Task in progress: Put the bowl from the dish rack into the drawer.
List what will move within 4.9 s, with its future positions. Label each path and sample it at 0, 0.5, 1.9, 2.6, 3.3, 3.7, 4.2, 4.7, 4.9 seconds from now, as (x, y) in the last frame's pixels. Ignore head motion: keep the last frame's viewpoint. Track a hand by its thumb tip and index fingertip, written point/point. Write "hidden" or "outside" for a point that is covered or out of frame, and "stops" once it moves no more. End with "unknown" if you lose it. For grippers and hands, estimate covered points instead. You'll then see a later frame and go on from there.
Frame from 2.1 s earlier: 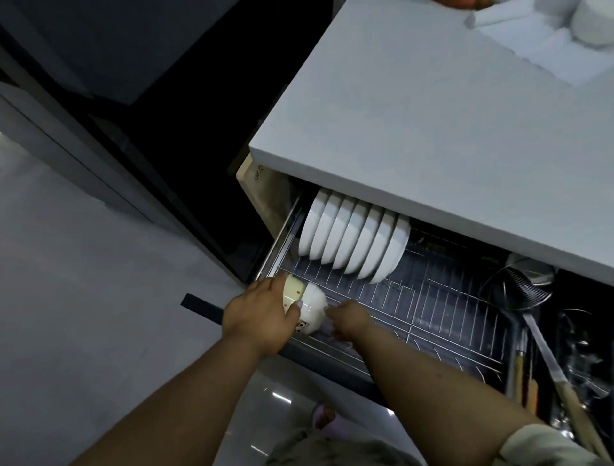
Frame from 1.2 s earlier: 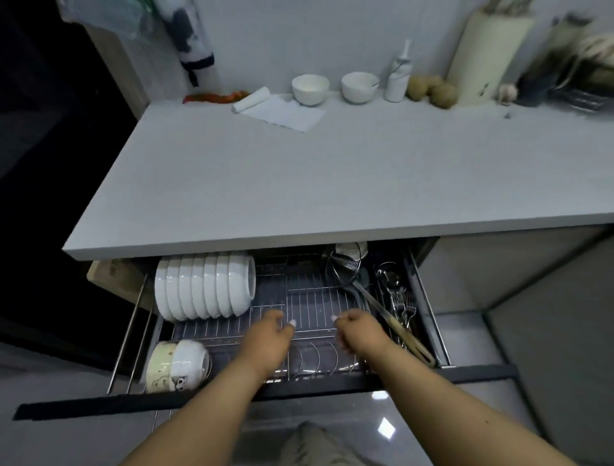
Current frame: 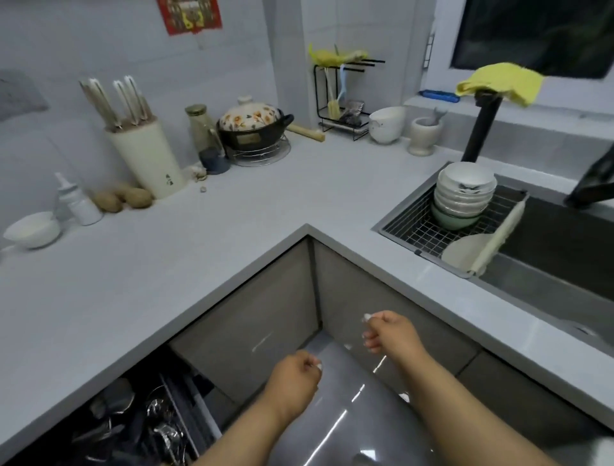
white bowl with cartoon print: (467, 179) (467, 179) (469, 164) (431, 216) (264, 326) (119, 428) outside outside outside
left hand: (318, 368)/(321, 373) (369, 266)/(364, 256) (411, 237)/(394, 228) (386, 227)/(390, 228) (239, 322)/(268, 329) outside outside outside outside
right hand: (365, 317)/(367, 325) (425, 274)/(421, 282) (487, 170)/(495, 171) (452, 230)/(461, 222) (276, 323)/(282, 317) (152, 393)/(158, 394) outside outside outside

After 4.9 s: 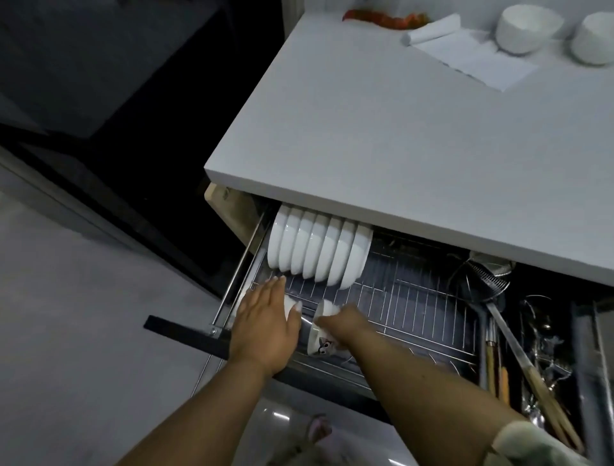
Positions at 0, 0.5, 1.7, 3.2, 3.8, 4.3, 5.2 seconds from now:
white bowl with cartoon print: (325, 328) (306, 315) stops
left hand: (298, 299)/(280, 271) (295, 302)/(281, 275) (470, 346)/(460, 340) outside outside outside outside
right hand: (311, 319)/(336, 314) (289, 316)/(320, 308) (594, 378)/(607, 399) unknown

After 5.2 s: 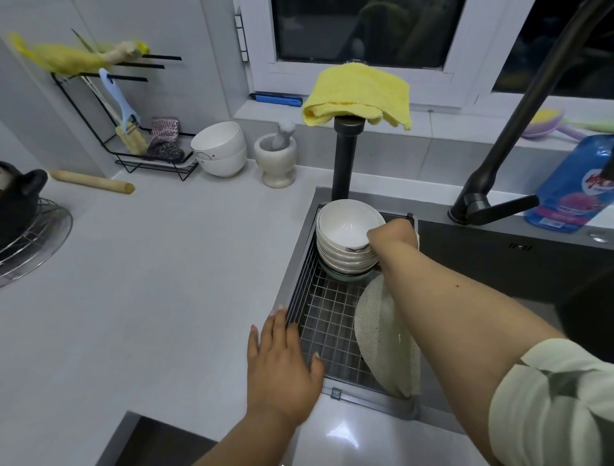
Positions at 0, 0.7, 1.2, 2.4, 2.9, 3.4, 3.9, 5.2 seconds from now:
white bowl with cartoon print: (349, 226) (366, 266) outside hidden hidden hidden hidden hidden
left hand: (316, 351)/(296, 320) (295, 341)/(287, 316) outside/(309, 455) unknown
right hand: (377, 236)/(382, 236) (402, 278)/(416, 301) outside unknown

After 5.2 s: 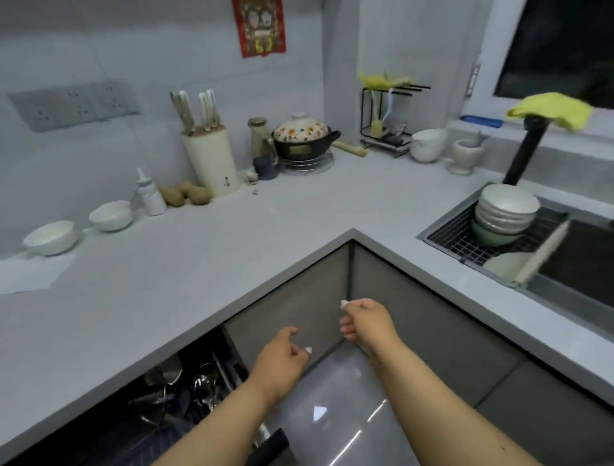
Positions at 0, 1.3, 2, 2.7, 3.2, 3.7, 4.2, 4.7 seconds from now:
plain white bowl: (508, 202) (508, 202) (509, 202) (486, 199) (410, 267) (250, 332) outside outside
left hand: (308, 343)/(297, 324) (450, 233)/(441, 217) (452, 238)/(443, 223) (435, 199)/(438, 205) (379, 256)/(399, 263) (209, 334)/(239, 335) outside outside
right hand: (342, 304)/(344, 312) (530, 223)/(525, 227) (533, 211)/(540, 215) (516, 213)/(513, 203) (446, 261)/(436, 264) (271, 311)/(266, 319) (63, 464)/outside outside

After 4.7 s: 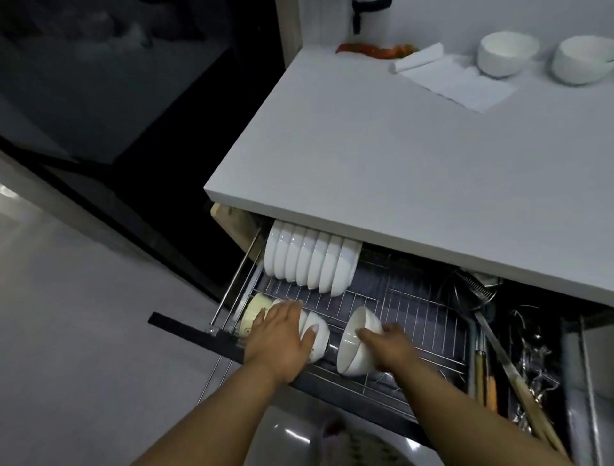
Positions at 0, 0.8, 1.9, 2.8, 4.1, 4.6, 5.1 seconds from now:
plain white bowl: (360, 342) (331, 342) (339, 348) stops
left hand: (313, 320)/(300, 295) (312, 326)/(301, 303) (329, 329)/(315, 314) outside outside unknown
right hand: (356, 330)/(378, 331) (324, 333)/(349, 329) (404, 331)/(413, 347) outside unknown

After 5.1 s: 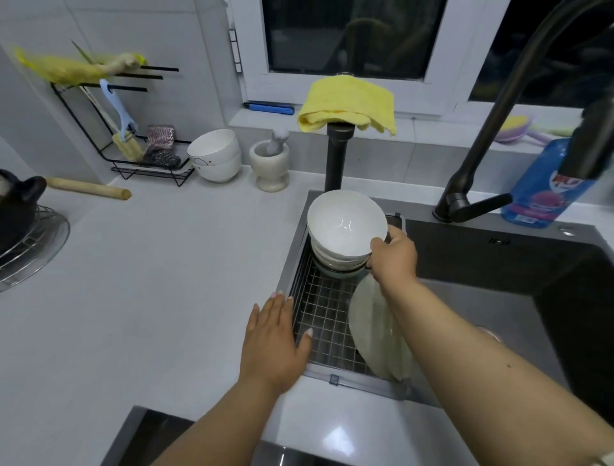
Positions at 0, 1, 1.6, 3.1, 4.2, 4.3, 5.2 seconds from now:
plain white bowl: (346, 224) (397, 444) hidden hidden hidden hidden hidden
left hand: (309, 327)/(290, 291) (342, 428)/(368, 430) outside unknown
right hand: (380, 241)/(377, 226) (459, 421)/(444, 393) outside unknown

